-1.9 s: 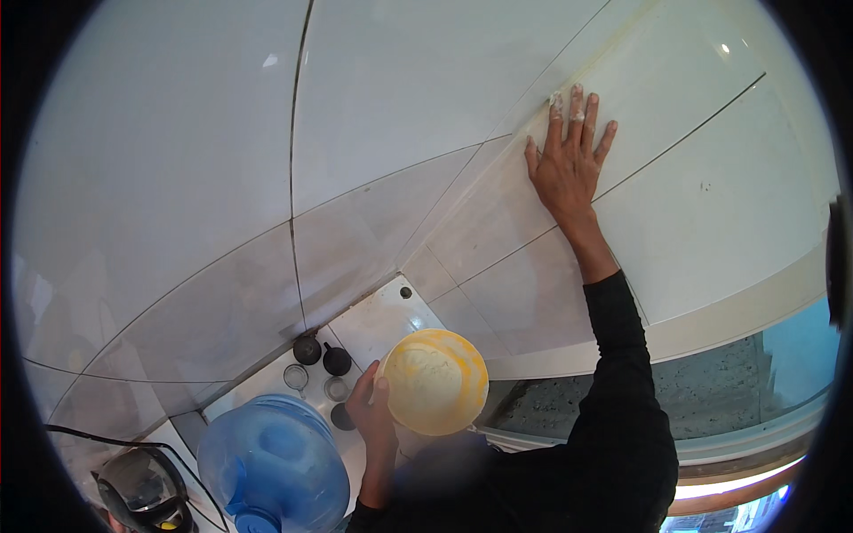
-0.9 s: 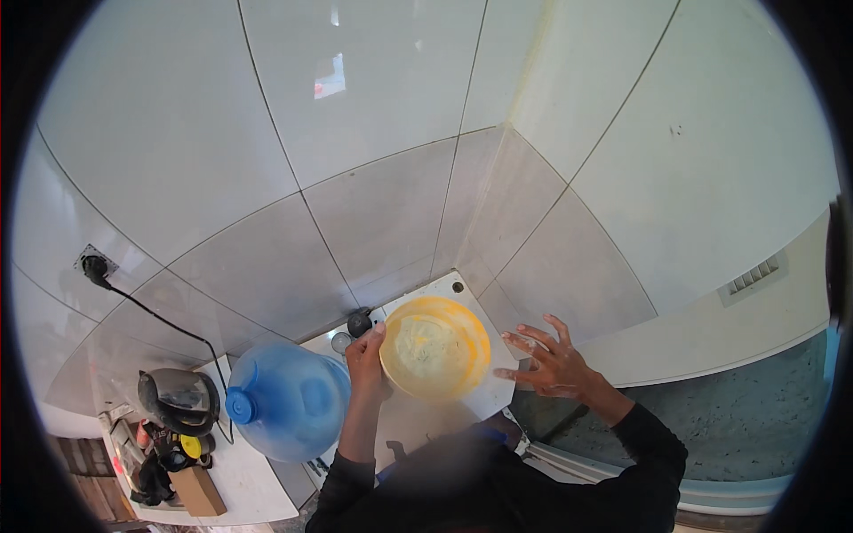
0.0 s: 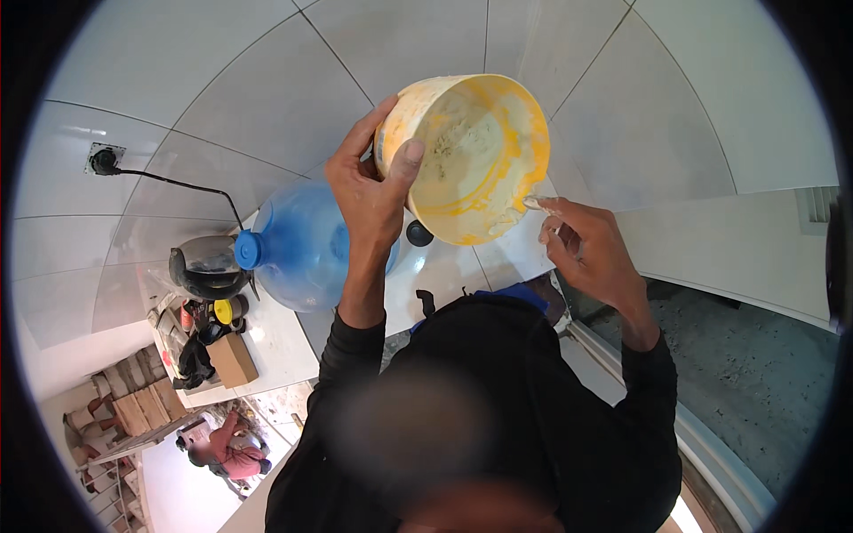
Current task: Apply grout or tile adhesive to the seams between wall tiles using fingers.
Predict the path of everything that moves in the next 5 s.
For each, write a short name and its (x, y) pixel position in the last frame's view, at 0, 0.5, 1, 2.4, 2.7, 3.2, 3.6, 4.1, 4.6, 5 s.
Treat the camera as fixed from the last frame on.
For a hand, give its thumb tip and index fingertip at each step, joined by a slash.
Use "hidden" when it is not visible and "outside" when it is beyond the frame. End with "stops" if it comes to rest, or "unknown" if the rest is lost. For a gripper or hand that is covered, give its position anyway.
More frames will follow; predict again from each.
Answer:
yellow plastic tub of grout: (465, 157) (471, 163) (472, 181) hidden (478, 188) (478, 189) (477, 187) (483, 191) (475, 190) (475, 190)
left hand: (419, 135)/(392, 100) (450, 137)/(415, 111) (437, 160)/(415, 141) unknown
right hand: (552, 238)/(537, 205) (536, 255)/(511, 222) (576, 128)/(572, 68) unknown

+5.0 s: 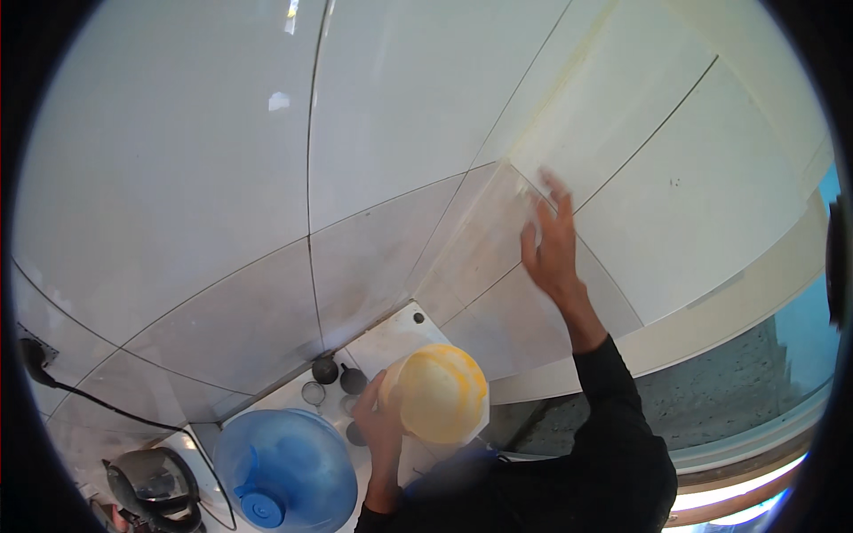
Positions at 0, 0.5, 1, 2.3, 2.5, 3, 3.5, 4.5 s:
yellow plastic tub of grout: (436, 394) (424, 378) (403, 374) (393, 423) stops
left hand: (398, 387)/(383, 372) (362, 363)/(377, 370) (343, 379)/(344, 364) (336, 428)/(346, 431) (336, 428)/(345, 428) (335, 426)/(344, 424) (338, 426)/(348, 426) (338, 421)/(340, 415)
right hand: (529, 227)/(524, 196) (516, 385)/(481, 389) (504, 371)/(502, 345) (462, 127)/(517, 103) (472, 121)/(526, 93) (484, 105)/(536, 78) (491, 87)/(546, 60) (509, 70)/(563, 32)

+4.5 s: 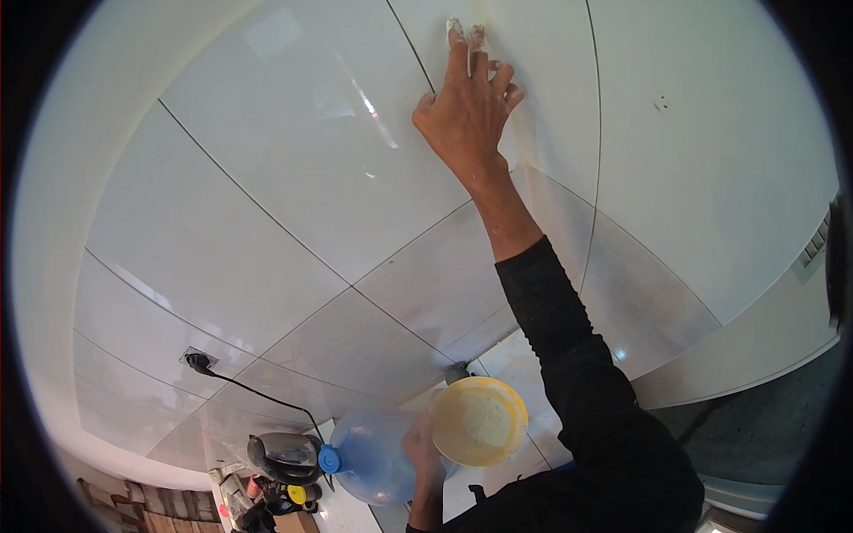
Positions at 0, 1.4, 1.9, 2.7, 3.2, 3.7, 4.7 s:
yellow plastic tub of grout: (478, 421) (466, 375) (488, 381) (519, 386) (518, 387) (521, 387) (525, 386)
left hand: (424, 415)/(436, 413) (393, 374)/(417, 369) (430, 382)/(446, 373) (474, 380)/(480, 371) (473, 382)/(480, 373) (476, 382)/(482, 372) (479, 380)/(487, 371)
right hand: (450, 97)/(459, 30) (571, 369)/(536, 361) (596, 167)/(571, 134) (530, 65)/(506, 18) (541, 104)/(521, 58) (542, 71)/(513, 27) (524, 18)/outside

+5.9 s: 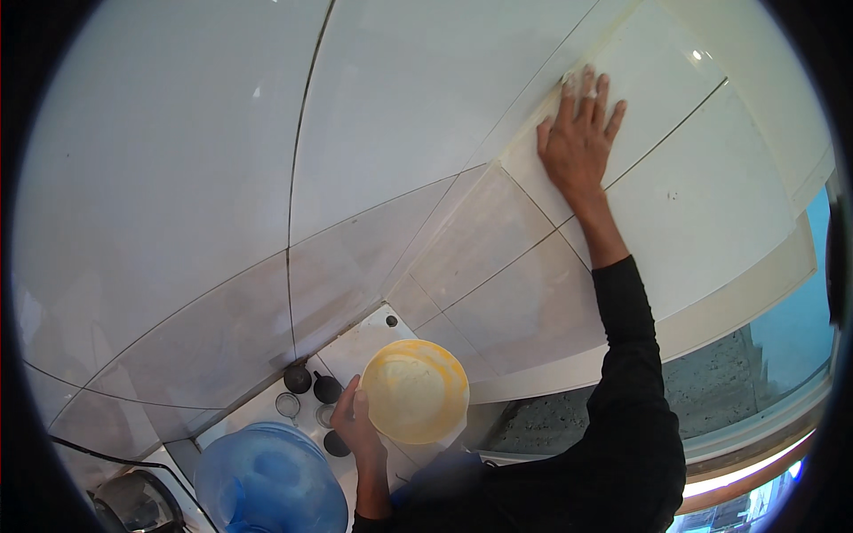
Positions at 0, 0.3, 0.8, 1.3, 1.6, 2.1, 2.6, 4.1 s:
yellow plastic tub of grout: (414, 392) (412, 391) (413, 385) (440, 377) (457, 389) (457, 384) (452, 379) (433, 392)
left hand: (360, 391)/(358, 378) (357, 390)/(356, 378) (347, 381)/(360, 379) (398, 379)/(362, 350) (411, 389)/(379, 358) (406, 375)/(387, 354) (398, 376)/(377, 352) (382, 387)/(371, 372)
right hand: (551, 119)/(570, 78) (505, 240)/(504, 206) (513, 403)/(488, 402) (535, 388)/(514, 368) (468, 410)/(437, 395) (453, 413)/(420, 408) (450, 387)/(423, 370) (535, 147)/(545, 103)

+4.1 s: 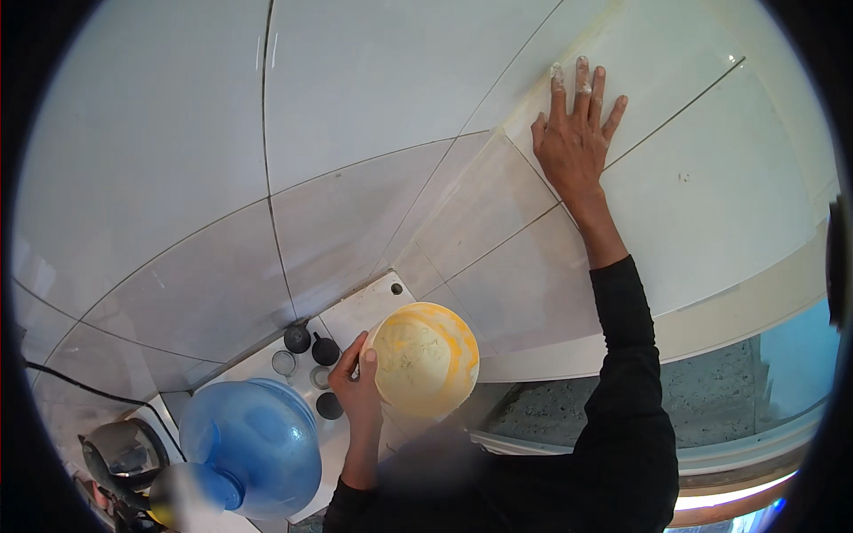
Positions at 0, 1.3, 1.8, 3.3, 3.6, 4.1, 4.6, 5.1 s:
left hand: (371, 348)/(364, 334) (365, 351)/(360, 338) (361, 354)/(356, 340) (358, 357)/(355, 343) (356, 355)/(352, 343) (383, 351)/(374, 337) (380, 350)/(368, 335) (388, 361)/(369, 335)
right hand: (546, 117)/(556, 72) (538, 106)/(562, 69) (522, 123)/(547, 82) (517, 154)/(525, 116) (561, 129)/(549, 98) (577, 121)/(550, 97) (568, 129)/(545, 103) (447, 377)/(435, 346)

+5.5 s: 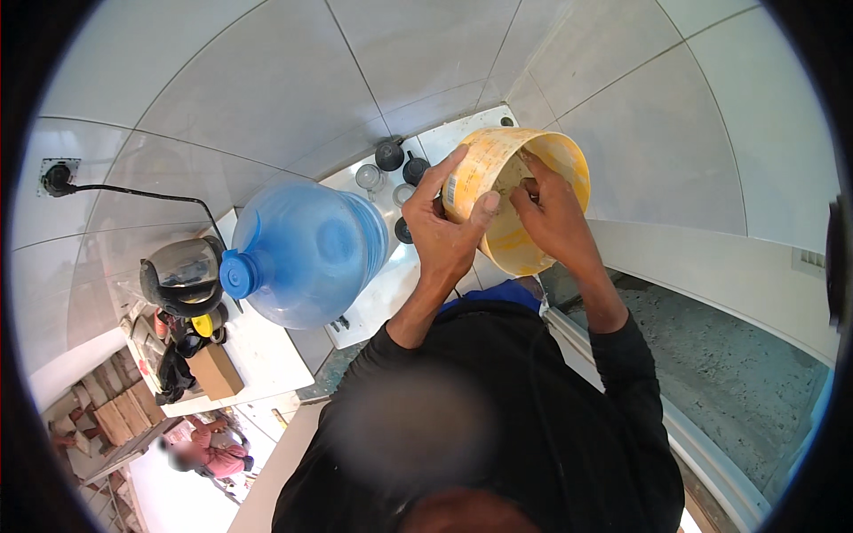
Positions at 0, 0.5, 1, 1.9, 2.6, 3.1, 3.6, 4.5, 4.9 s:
yellow plastic tub of grout: (520, 199) (534, 200) (510, 197) (504, 184) (503, 182) (499, 185) stops
left hand: (497, 193)/(464, 149) (506, 184)/(474, 146) (456, 175)/(445, 159) (453, 170)/(451, 156) (452, 167)/(450, 154) (453, 172)/(449, 159) (451, 173)/(447, 159) stops
right hand: (515, 192)/(517, 155) (518, 180)/(520, 150) (638, 71)/(658, 32) unknown

